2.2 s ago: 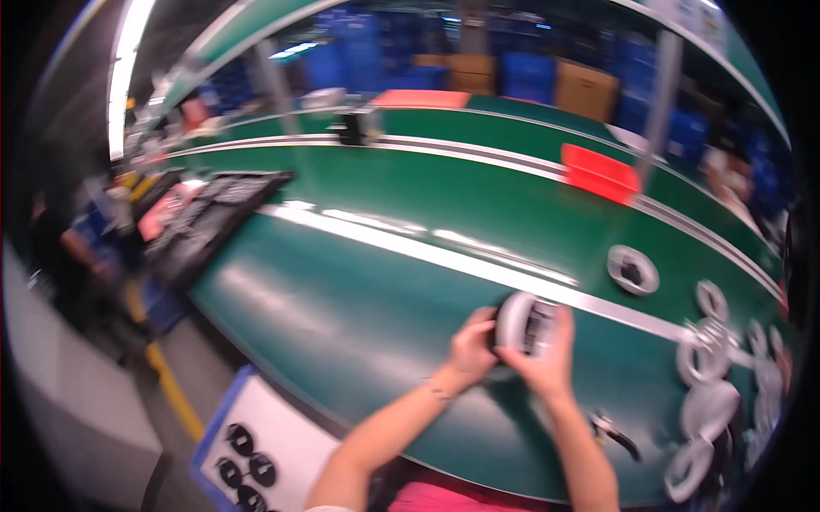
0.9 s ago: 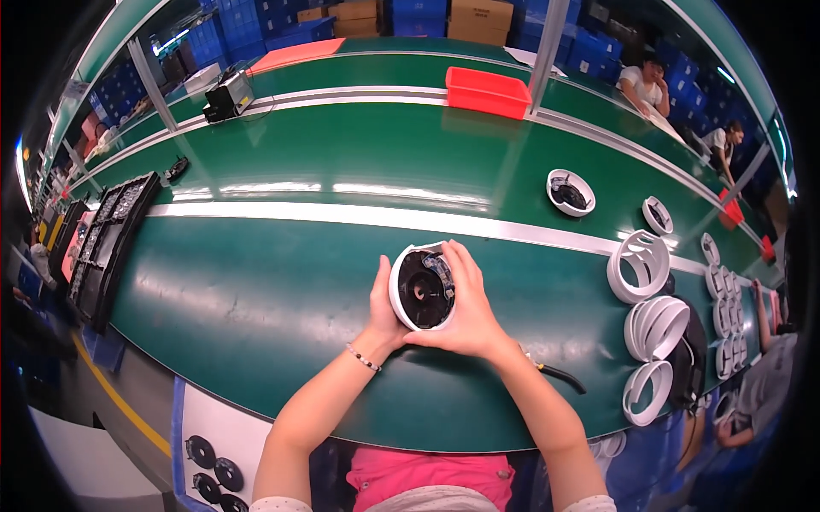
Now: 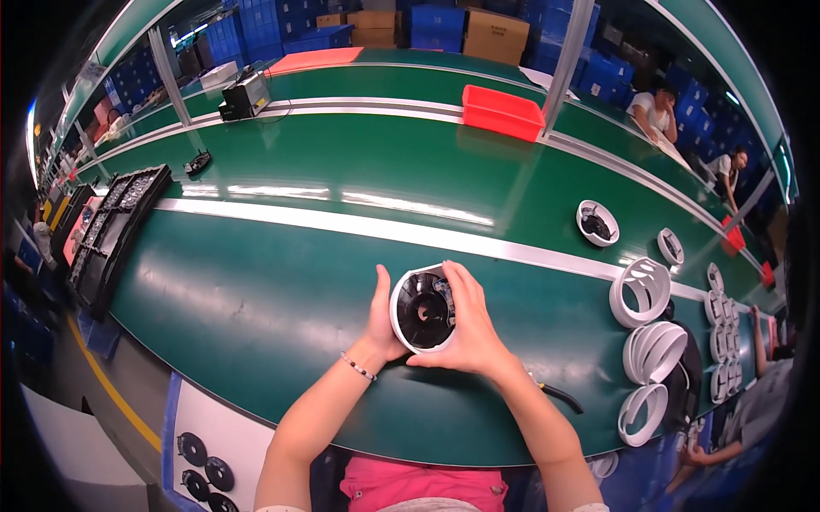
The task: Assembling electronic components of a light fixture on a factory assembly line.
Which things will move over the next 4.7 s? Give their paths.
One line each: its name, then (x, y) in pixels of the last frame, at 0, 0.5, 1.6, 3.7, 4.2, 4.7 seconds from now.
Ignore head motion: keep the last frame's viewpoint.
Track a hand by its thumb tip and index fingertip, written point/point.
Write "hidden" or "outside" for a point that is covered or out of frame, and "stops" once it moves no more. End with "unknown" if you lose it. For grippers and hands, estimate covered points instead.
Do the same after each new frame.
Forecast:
white plastic ring: (424, 308) (423, 317) (452, 276) (458, 215) stops
black disc with circuit board: (424, 310) (423, 315) (449, 276) (458, 215) stops
left hand: (376, 264)/(444, 271) (390, 265)/(443, 280) (417, 239)/(444, 255) (216, 492)/(212, 510) (244, 508)/outside outside
right hand: (417, 359)/(452, 265) (427, 367)/(448, 270) (483, 328)/(499, 274) unknown

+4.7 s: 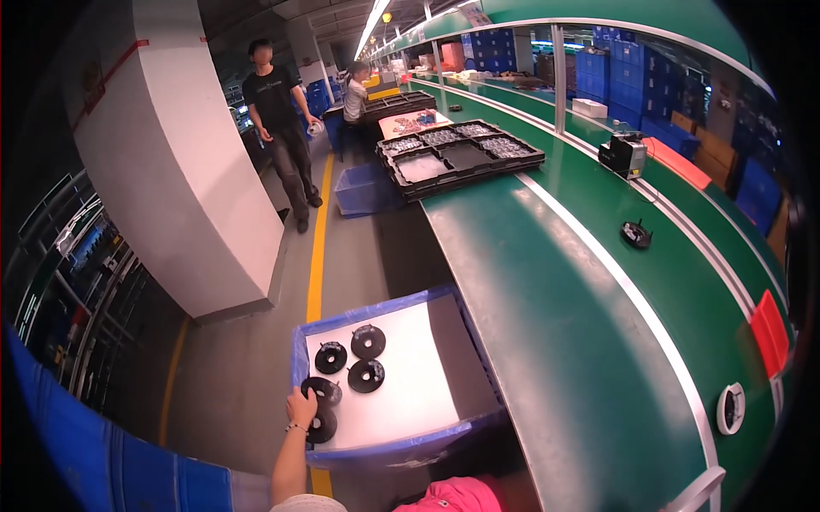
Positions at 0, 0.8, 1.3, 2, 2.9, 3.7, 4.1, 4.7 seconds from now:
black disc with circuit board: (368, 342) (368, 342) (368, 342) (368, 342) (368, 342) (368, 342) (368, 342) (375, 310)
black disc with circuit board: (331, 357) (331, 357) (331, 357) (339, 350) (449, 338) (584, 315) stops
black disc with circuit board: (366, 375) (366, 375) (366, 375) (371, 372) (433, 412) (567, 377) stops
black disc with circuit board: (320, 392) (572, 285) (569, 273) stops
black disc with circuit board: (320, 424) (548, 316) (540, 298) stops
white plastic ring: (696, 493) (662, 480) (667, 476) (673, 475) (671, 470) (666, 477) (663, 471) (622, 455)
left hand: (311, 388)/(302, 392) (561, 270)/(540, 263) (343, 371)/(324, 379) (342, 358)/(341, 365) (415, 352)/(413, 356) (531, 313)/(531, 315) (359, 349)/(367, 358) (370, 324)/(374, 328)
right hand: outside (636, 501)/(640, 498) (648, 495)/(654, 495) (653, 501)/(654, 498) (640, 497)/(646, 495) (641, 500)/(644, 497) (648, 497)/(654, 487) (603, 497)/(606, 488)

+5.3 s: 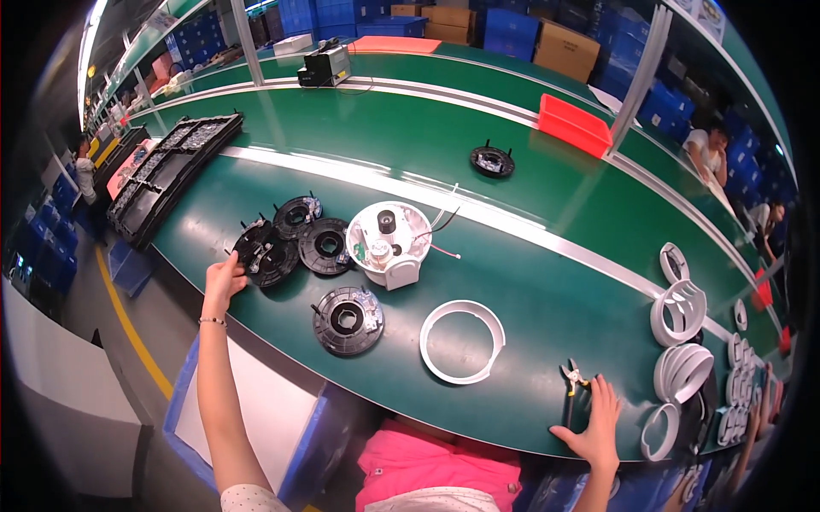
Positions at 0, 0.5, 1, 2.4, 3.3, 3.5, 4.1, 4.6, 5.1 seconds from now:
black disc with circuit board: (492, 161) (492, 161) (492, 161) (492, 161) (492, 161) (492, 161) (492, 161) (492, 161) (589, 217)
black and yellow cutting pliers: (573, 388) (591, 313) (439, 228) (534, 379) (528, 366) (519, 364) (521, 365) (529, 355) (525, 360)
white fixture housing with wires: (388, 243) (388, 243) (388, 243) (388, 243) (376, 234) (365, 221) (497, 170) (598, 202) (598, 202)
left hand: (232, 251)/(239, 265) (359, 207)/(353, 193) (397, 216)/(391, 209) (626, 349)/(627, 338) (346, 228)/(354, 229) (331, 207)/(335, 199) (490, 166)/(493, 168) (479, 195)/(477, 191) (401, 342)/(403, 304)
right hand: (553, 430)/(600, 379) (601, 353)/(611, 306) (471, 251)/(472, 225) (528, 384)/(546, 358) (525, 394)/(547, 364) (512, 393)/(536, 359) (518, 395)/(541, 363) (532, 367)/(548, 337) (593, 223)/(592, 224)

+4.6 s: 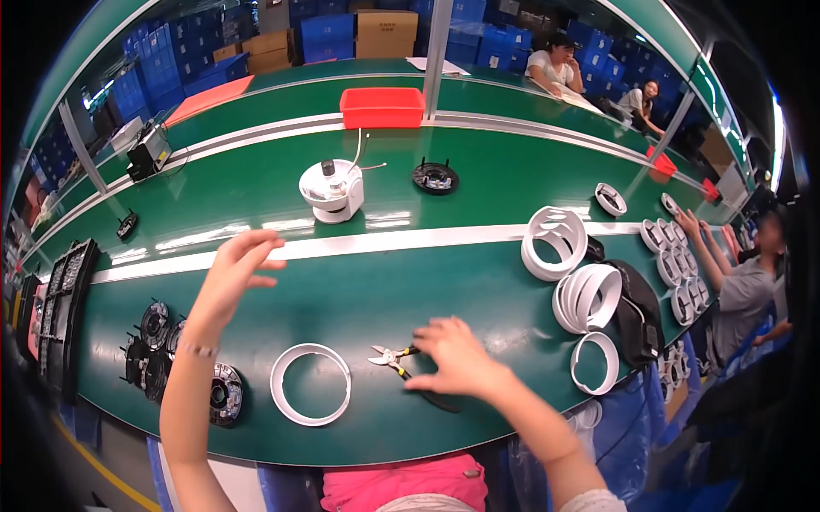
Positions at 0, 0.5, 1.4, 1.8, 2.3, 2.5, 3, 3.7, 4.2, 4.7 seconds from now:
white plastic ring: (310, 384) (310, 384) (297, 371) (293, 366) (312, 331) (318, 303) (376, 296) (396, 303) (375, 331) (360, 351)
black disc with circuit board: (436, 178) (456, 180) (392, 269) (396, 268) (342, 322) (329, 321) (329, 321) (327, 309) (343, 333) (341, 349)
left hand: (269, 246)/(275, 237) (280, 403)/(263, 370) (253, 365)/(246, 355) (253, 365)/(255, 343) (270, 352)/(265, 319) (283, 336)/(264, 294) (380, 360)/(353, 301) (313, 304)/(303, 281) (317, 353)/(346, 309) (285, 313)/(347, 311)
right hand: (414, 374)/(419, 337) (437, 195)/(437, 196) (376, 296)/(379, 284) (394, 298)/(398, 282) (371, 322)/(367, 303) (358, 355)/(399, 271) (359, 345)/(401, 254) (378, 351)/(420, 261) (345, 384)/(394, 277) (341, 405)/(366, 289)

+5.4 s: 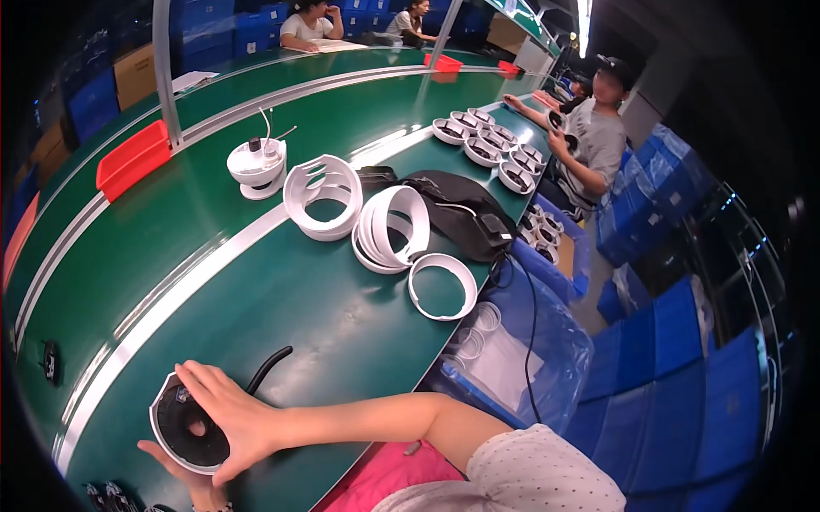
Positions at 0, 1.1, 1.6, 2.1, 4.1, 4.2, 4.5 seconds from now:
white plastic ring: (192, 424) (134, 408) (91, 290) (129, 269) stops
black disc with circuit board: (193, 425) (130, 411) (96, 289) (129, 269) stops
black disc with circuit board: (50, 361) (50, 361) (50, 361) (68, 332) (163, 413) (156, 417) (136, 409)
white plastic ring: (442, 287) (442, 287) (442, 287) (445, 294) hidden hidden (364, 343)
left hand: (137, 432)/(169, 385) (134, 383)/(164, 358) (97, 301)/(111, 305) (76, 355)/(65, 349) (153, 406)/(142, 403) (148, 408)/(137, 405) (140, 416)/(123, 405)
right hand: (225, 468)/(184, 362) (222, 448)/(179, 361) (236, 444)/(199, 407) (426, 328)/(433, 310) unknown

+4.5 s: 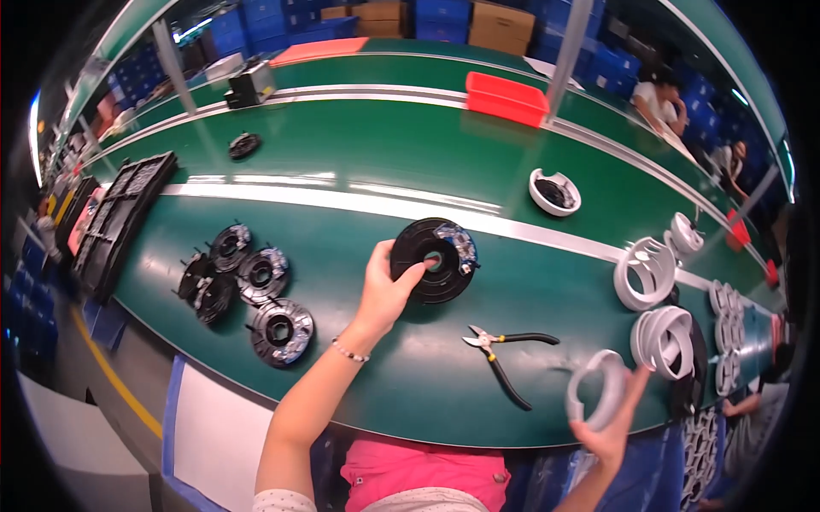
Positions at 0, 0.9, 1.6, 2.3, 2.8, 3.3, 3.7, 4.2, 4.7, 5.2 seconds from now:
black disc with circuit board: (281, 332) (281, 332) (281, 332) (281, 332) (281, 332) (281, 332) (281, 332) (281, 332) (310, 312) (361, 247)
black disc with circuit board: (433, 260) (444, 317) (452, 315) (453, 325) (454, 308) (459, 180) (495, 183) stops
white plastic ring: (598, 393) (444, 317) (477, 311) (451, 325) (452, 308) (458, 182) (495, 183) stops
white plastic ring: (669, 342) (669, 342) (669, 342) (669, 342) (669, 342) (669, 342) (671, 348) (537, 302) (444, 294) (434, 301)
left hand: (424, 265)/(413, 243) (412, 268)/(464, 283) (420, 273)/(471, 281) (404, 281)/(474, 298) (430, 288)/(469, 274) (422, 164)/(433, 168) (393, 155)/(377, 147) (261, 335)/(244, 324) (292, 314)/(290, 308) (349, 265)/(341, 257)
right hand: (579, 423)/(646, 362) (427, 365)/(483, 274) (454, 357)/(516, 276) (424, 363)/(487, 279) (421, 355)/(492, 277) (637, 375)/(654, 360) (663, 372)/(669, 368) (560, 354)/(561, 344) (432, 308)/(458, 261) (429, 343)/(448, 260)

